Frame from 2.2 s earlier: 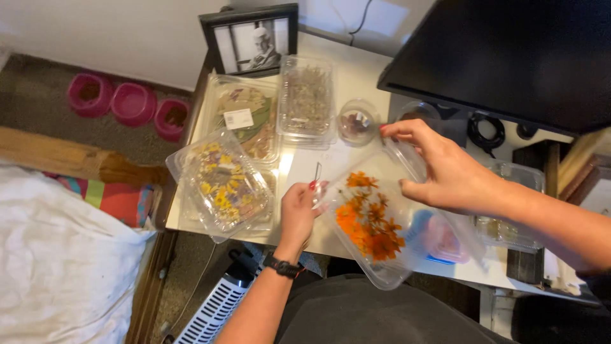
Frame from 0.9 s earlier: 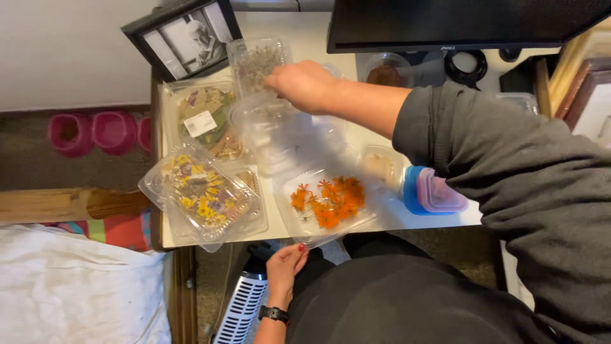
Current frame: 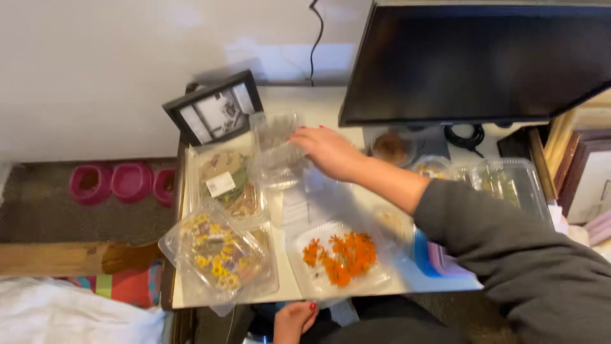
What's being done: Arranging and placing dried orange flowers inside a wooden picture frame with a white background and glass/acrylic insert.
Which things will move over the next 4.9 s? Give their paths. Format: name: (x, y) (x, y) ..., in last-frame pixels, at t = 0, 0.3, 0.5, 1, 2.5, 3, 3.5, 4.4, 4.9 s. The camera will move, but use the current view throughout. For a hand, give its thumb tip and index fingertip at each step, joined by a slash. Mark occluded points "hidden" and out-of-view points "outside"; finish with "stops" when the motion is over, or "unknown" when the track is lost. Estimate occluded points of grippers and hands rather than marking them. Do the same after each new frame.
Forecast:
clear plastic clamshell container of orange flowers: (329, 229) (327, 230) (333, 227) (339, 225) outside outside outside outside outside
left hand: (311, 302)/(314, 303) (314, 301)/(306, 290) (311, 292)/(299, 272) (318, 274)/(300, 253) unknown
right hand: (312, 153)/(294, 139) (382, 210)/(380, 188) (375, 219)/(379, 197) (367, 205)/(361, 182) outside outside outside outside outside

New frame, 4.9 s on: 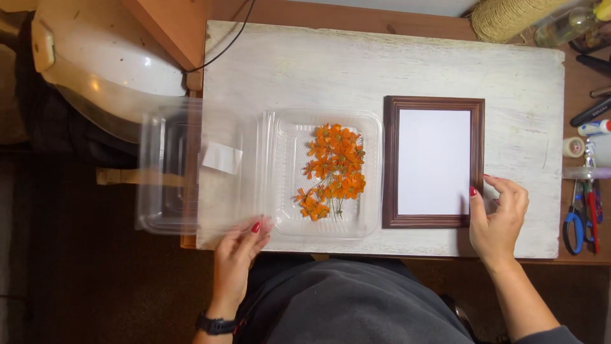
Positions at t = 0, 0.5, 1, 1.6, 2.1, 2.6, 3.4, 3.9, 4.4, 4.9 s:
clear plastic clamshell container of orange flowers: (282, 174) (260, 175) stops
left hand: (258, 231)/(261, 216) (260, 248)/(268, 243) (270, 249)/(269, 239) (265, 234)/(266, 223) (267, 224)/(266, 215) (259, 229)/(258, 218) (284, 204)/(281, 201) (267, 208)/(265, 207) (228, 229)/(224, 231) (255, 241)/(240, 222)
right hand: (473, 193)/(487, 180) (370, 210)/(394, 175) (361, 191)/(364, 171) (325, 189)/(329, 186) (307, 184)/(308, 175) (315, 193)/(307, 184) (309, 193)/(305, 186) (305, 193)/(303, 181) (292, 212)/(289, 187) (280, 207)/(279, 201)

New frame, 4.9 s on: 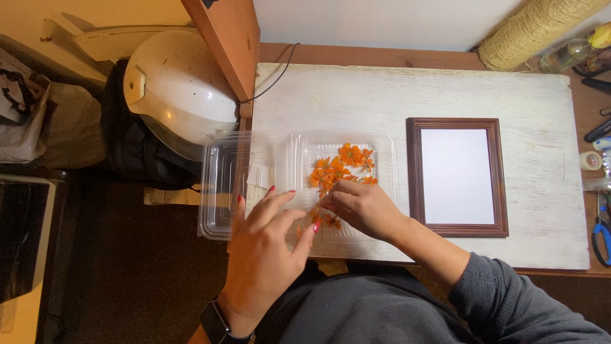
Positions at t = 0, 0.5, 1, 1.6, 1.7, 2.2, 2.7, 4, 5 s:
dried orange flower with long stem: hidden hidden hidden (376, 171) (374, 177) (368, 181) (387, 147) (445, 151) (432, 159)
dried orange flower sprig: hidden hidden hidden hidden hidden hidden (330, 205) (330, 145) (325, 140)
left hand: (314, 231)/(301, 216) (271, 239)/(268, 237) (297, 254)/(306, 246) (348, 226)/(336, 230) (355, 228)/(340, 233) (347, 225)/(339, 228) (340, 219)/(331, 227) (350, 155)/(355, 148) (372, 148)/(374, 143)
right hand: (327, 210)/(326, 205) (329, 215)/(326, 210) (324, 230)/(312, 224) (365, 185)/(358, 182) (365, 188)/(359, 184) (357, 188)/(352, 182) (365, 171)/(361, 172) (411, 155)/(401, 149) (399, 159)/(388, 148)

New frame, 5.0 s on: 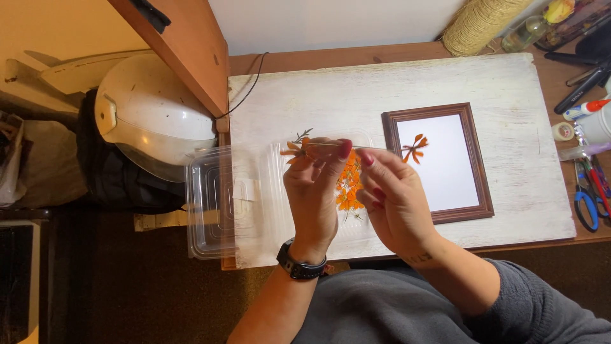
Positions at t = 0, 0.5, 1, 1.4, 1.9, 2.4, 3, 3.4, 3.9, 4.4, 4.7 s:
dried orange flower with long stem: (404, 156) (368, 179) (412, 234) (445, 230) (463, 149) (429, 153) (410, 159) (407, 160) (410, 159) (412, 155) (412, 154)
dried orange flower sprig: (298, 151) (319, 161) (360, 174) (384, 181) (358, 196) (334, 207) (328, 209) stops
left hand: (344, 153)/(346, 148) (343, 158)/(345, 155) (382, 183)/(382, 185) (405, 194)/(409, 195) (345, 199)/(362, 206) (341, 214)/(356, 217) (335, 218)/(351, 220) stops
right hand: (374, 159)/(361, 150) (375, 192)/(371, 184) (410, 206)/(411, 198) (441, 211)/(445, 203) (468, 167)/(460, 167) (438, 167)/(434, 168) (416, 170)/(417, 171) (414, 170)/(418, 170) (424, 167)/(430, 168) (410, 165)/(415, 142) (408, 165)/(416, 138)

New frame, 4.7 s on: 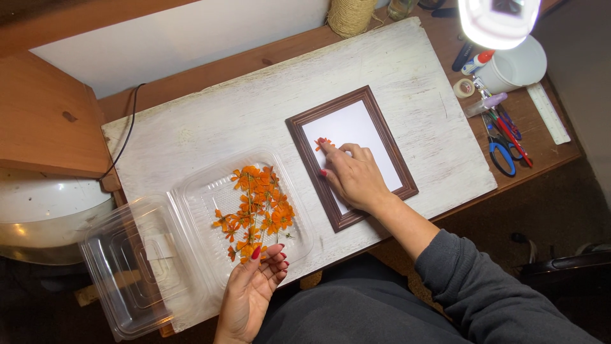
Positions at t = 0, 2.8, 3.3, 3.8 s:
dried orange flower sprig: (248, 246) (253, 257) (250, 252) (246, 256)
metal tweezers: hidden hidden (419, 197) (318, 216)
left hand: (255, 254)/(277, 249) (242, 274)/(240, 271) (253, 266)/(249, 276) (244, 276)/(242, 285)

